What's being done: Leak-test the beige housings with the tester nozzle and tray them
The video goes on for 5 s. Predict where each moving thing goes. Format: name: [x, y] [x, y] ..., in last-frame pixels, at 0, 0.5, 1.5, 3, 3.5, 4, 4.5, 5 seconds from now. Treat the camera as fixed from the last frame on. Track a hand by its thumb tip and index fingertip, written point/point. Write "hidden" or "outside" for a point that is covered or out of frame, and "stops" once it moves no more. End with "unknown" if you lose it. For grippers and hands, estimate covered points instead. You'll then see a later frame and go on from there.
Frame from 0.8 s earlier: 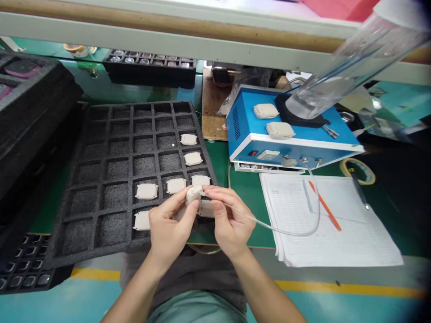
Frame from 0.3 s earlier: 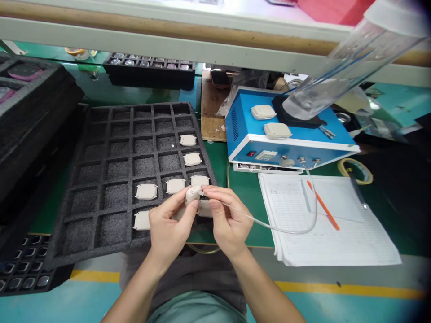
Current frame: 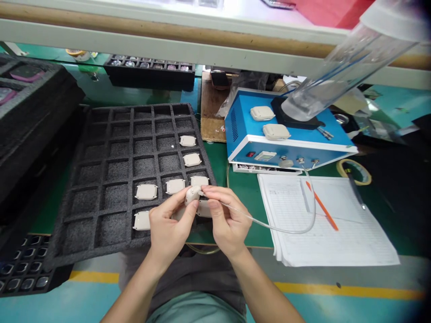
beige housing: [193, 194] [190, 192] [189, 190] [166, 162] stops
beige housing: hidden hidden hidden hidden hidden hidden [184, 191] [197, 192]
tester nozzle with clear tube: [206, 195] [206, 195] [207, 193] [208, 199] [214, 215] [207, 211] [211, 197] [212, 195]
left hand: [196, 202]/[194, 187] [196, 199]/[193, 186] [197, 199]/[192, 186] [164, 159]/[172, 159] unknown
right hand: [210, 200]/[204, 197] [210, 197]/[202, 195] [209, 195]/[201, 194] [215, 201]/[208, 198] [221, 212]/[222, 206] [217, 210]/[215, 206] [220, 201]/[212, 198] [217, 200]/[210, 196]

